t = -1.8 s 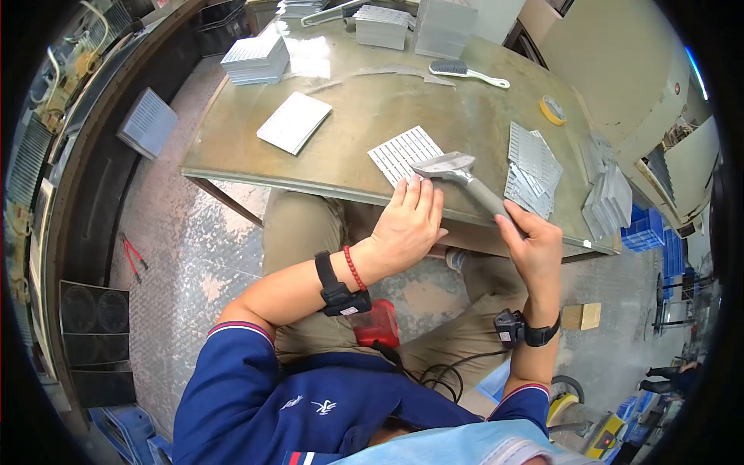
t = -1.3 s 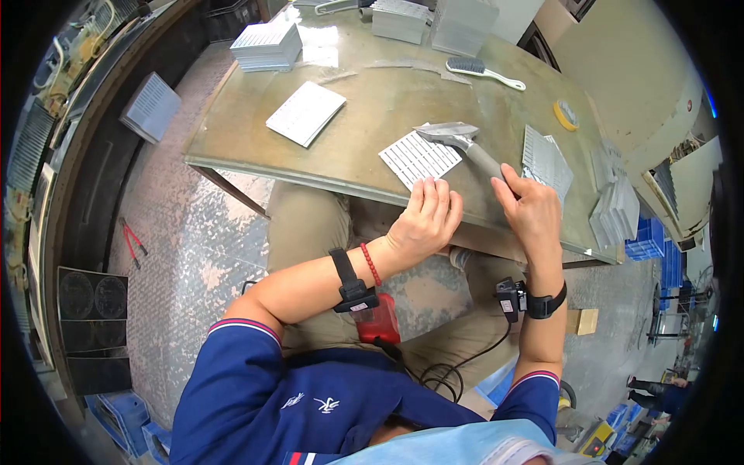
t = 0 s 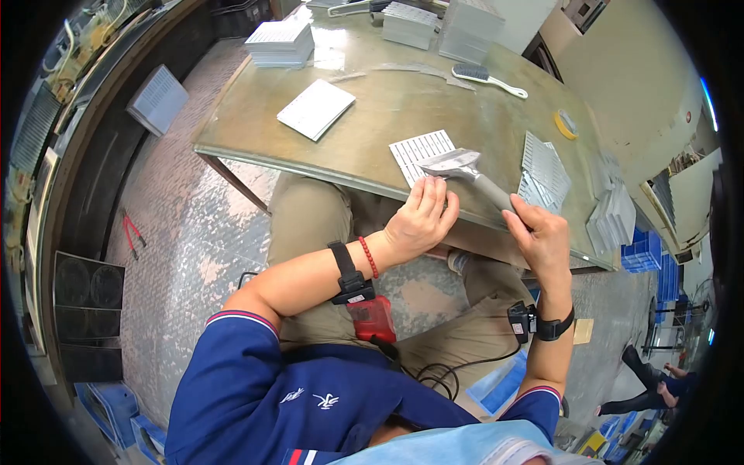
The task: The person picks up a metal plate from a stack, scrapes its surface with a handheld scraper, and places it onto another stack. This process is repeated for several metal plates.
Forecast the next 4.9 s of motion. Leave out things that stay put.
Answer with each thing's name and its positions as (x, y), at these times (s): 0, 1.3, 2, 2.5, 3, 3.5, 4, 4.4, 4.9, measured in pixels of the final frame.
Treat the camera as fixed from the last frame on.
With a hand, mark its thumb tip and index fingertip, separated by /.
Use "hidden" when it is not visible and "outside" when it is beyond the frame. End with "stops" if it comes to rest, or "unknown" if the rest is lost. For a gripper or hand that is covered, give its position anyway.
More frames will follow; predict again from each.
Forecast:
metal scraper with grey handle: (480, 181) (468, 168) (466, 167) (461, 175) (446, 162) (456, 176) (448, 174) (447, 172) (456, 174)
right hand: (506, 214)/(513, 199) (497, 193)/(502, 182) (495, 194)/(498, 181) (490, 205)/(496, 189) (468, 188)/(478, 178) (487, 203)/(493, 184) (470, 203)/(479, 189) (471, 204)/(479, 187) (479, 205)/(489, 188)

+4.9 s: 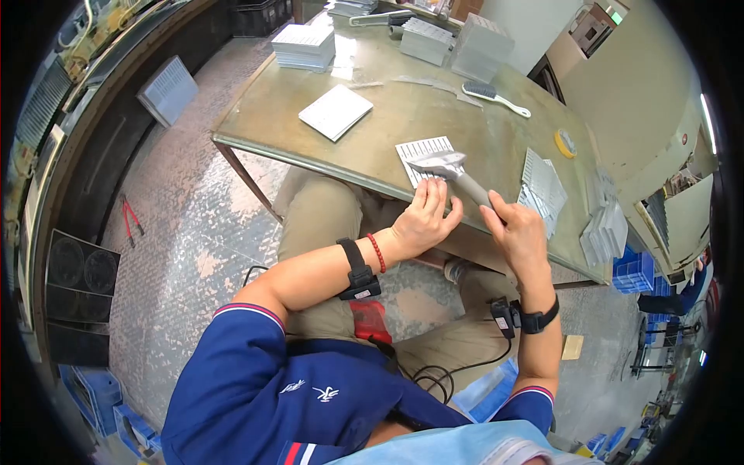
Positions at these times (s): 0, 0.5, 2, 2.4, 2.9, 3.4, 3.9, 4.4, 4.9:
metal scraper with grey handle: (463, 180) (462, 181) (501, 156) (541, 166) (564, 176) (587, 186) (589, 190) (578, 183) (570, 181)
slotted metal plate: (428, 162) (428, 162) (437, 160) (441, 162) (435, 155) (496, 177) (544, 189) stops
slotted metal plate: (336, 112) (336, 112) (336, 112) (336, 112) (336, 112) (336, 112) (336, 112) (343, 109) (447, 161)
left hand: (446, 215)/(452, 196) (446, 217)/(452, 198) (447, 229)/(453, 192) (428, 185)/(410, 133) (417, 137)/(417, 141) (484, 158)/(486, 167) (442, 119)/(423, 83) (341, 131)/(319, 94) (442, 188)/(427, 141)
right hand: (483, 209)/(492, 195) (485, 210)/(491, 194) (520, 187)/(527, 178) (553, 211)/(557, 200) (571, 221)/(573, 211) (585, 226)/(585, 217) (587, 228)/(587, 221) (577, 221)/(576, 213) (572, 222)/(573, 213)

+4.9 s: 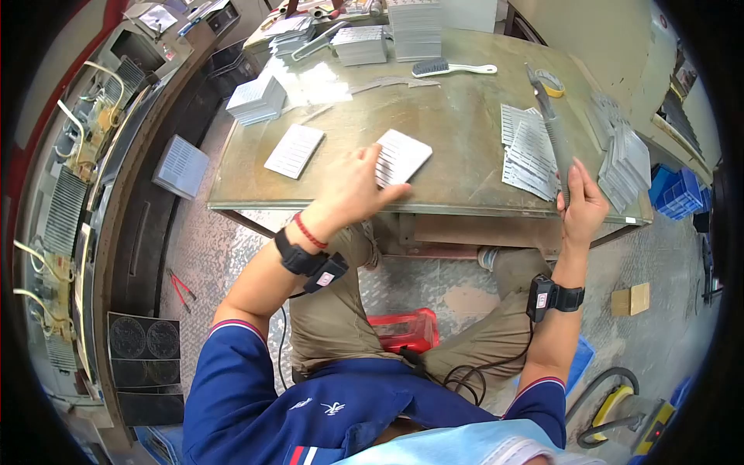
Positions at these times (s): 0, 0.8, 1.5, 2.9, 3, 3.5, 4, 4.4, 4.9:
metal scraper with grey handle: (551, 122) (486, 181) (467, 197) (448, 147) (465, 180) (445, 184) (426, 147) (438, 128) (451, 153)
slotted metal plate: (399, 158) (386, 166) (386, 166) (382, 167) (382, 167) (383, 166) (385, 167) (373, 157) (388, 155)
left hand: (402, 187)/(374, 146) (383, 179)/(370, 146) (383, 180)/(371, 150) (376, 170)/(368, 147) (369, 166)/(362, 144) (373, 171)/(367, 148) (372, 172)/(366, 149) (413, 180)/(398, 153) (411, 209)/(411, 185)
right hand: (570, 169)/(570, 158) (525, 210)/(530, 191) (506, 228)/(508, 206) (485, 173)/(493, 158) (504, 207)/(511, 188) (479, 212)/(485, 193) (457, 168)/(465, 153) (470, 153)/(479, 141) (487, 176)/(496, 160)

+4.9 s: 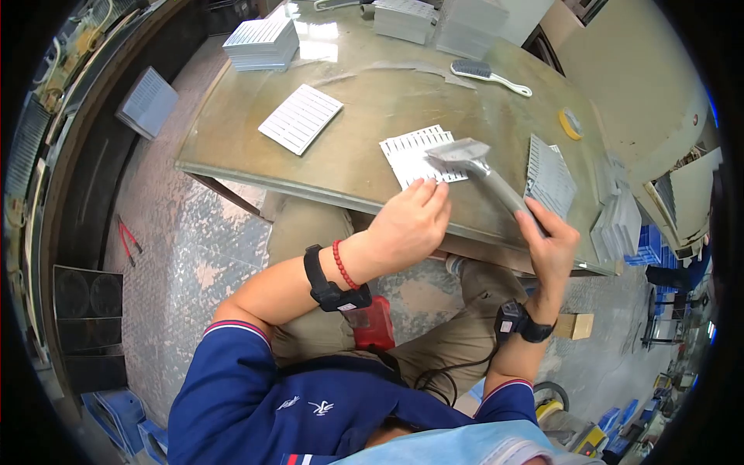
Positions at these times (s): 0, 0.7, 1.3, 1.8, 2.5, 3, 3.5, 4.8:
metal scraper with grey handle: (488, 177) (483, 145) (455, 178) (445, 164) (461, 168) (456, 174) (445, 167) (435, 163)
slotted metal plate: (423, 158) (420, 159) (418, 159) (414, 153) (408, 146) stops
left hand: (434, 225)/(440, 199) (448, 233)/(446, 201) stops
right hand: (520, 214)/(531, 199) (502, 179)/(515, 169) (490, 217)/(501, 200) (473, 197)/(483, 185) (497, 205)/(505, 189) (487, 207)/(496, 194) (470, 203)/(481, 189) (459, 198)/(469, 184)

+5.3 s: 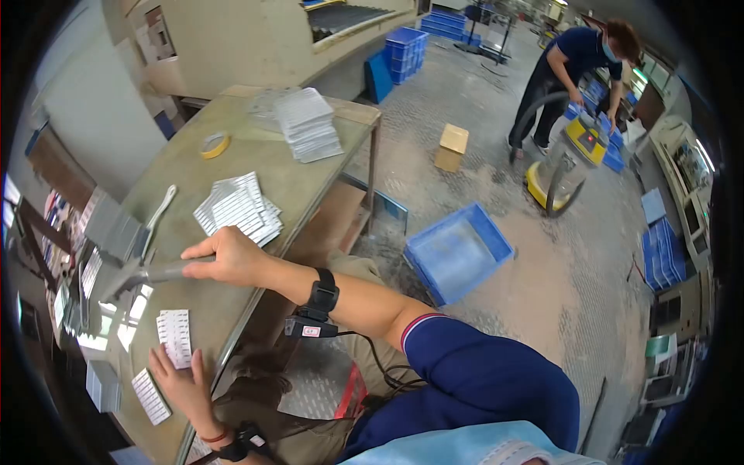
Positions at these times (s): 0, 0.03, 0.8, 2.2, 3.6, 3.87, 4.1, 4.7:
metal scraper with grey handle: (153, 274) (156, 264) (230, 116) (178, 218) (215, 319) (205, 319) (202, 326) (204, 301)
slotted metal plate: (174, 338) (174, 339) (182, 297) hidden (235, 207) stops
slotted metal plate: (151, 396) (151, 396) (151, 396) (182, 340) (186, 333) (186, 335) (186, 334) (193, 344)
left hand: (194, 355)/(159, 346) (193, 357)/(160, 347) (186, 321)/(154, 312) (192, 353)/(177, 349) (187, 356)/(165, 341) (187, 356)/(164, 342) (189, 355)/(165, 343) (227, 376)/(194, 362)
right hand: (190, 274)/(190, 255) (192, 267)/(192, 250) (261, 158)/(250, 165) (218, 250)/(204, 220) (251, 315)/(229, 303) (238, 318)/(223, 303) (237, 327)/(218, 314) (241, 306)/(225, 290)

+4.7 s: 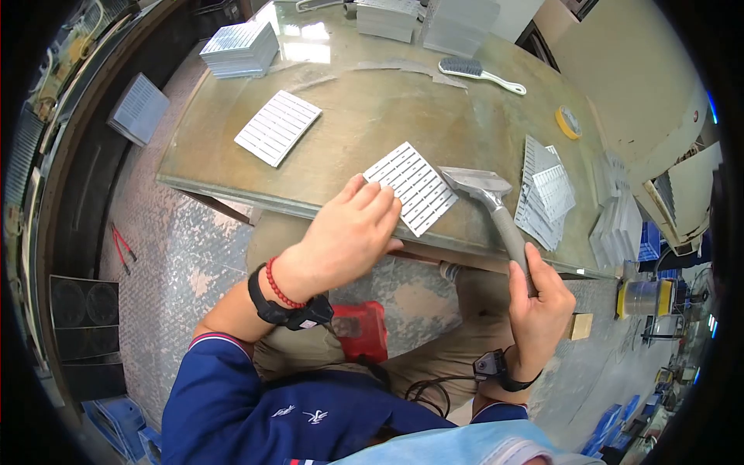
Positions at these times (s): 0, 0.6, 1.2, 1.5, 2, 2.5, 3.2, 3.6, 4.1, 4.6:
metal scraper with grey handle: (498, 212) (472, 233) (444, 217) (437, 222) (505, 161) (531, 175) (509, 229) (493, 221) (484, 208) (472, 225)
slotted metal plate: (410, 188) (414, 194) (398, 194) (400, 193) (447, 213) (500, 209) (469, 197) (453, 197) (447, 198) (434, 195)
left hand: (394, 250)/(397, 201) (414, 254)/(420, 220) (417, 249)/(416, 220) (416, 250)/(416, 220) (447, 245)/(434, 213) (418, 210)/(449, 193) (436, 243)/(450, 212) (439, 244)/(449, 214) (442, 245)/(447, 215) (442, 252)/(446, 219)
right hand: (516, 268)/(530, 246) (487, 295)/(503, 270) (461, 273)/(476, 247) (455, 277)/(470, 251) (527, 214)/(538, 199) (546, 229)/(556, 215) (523, 274)/(535, 260) (510, 266)/(522, 249) (504, 256)/(516, 240) (497, 271)/(510, 253)

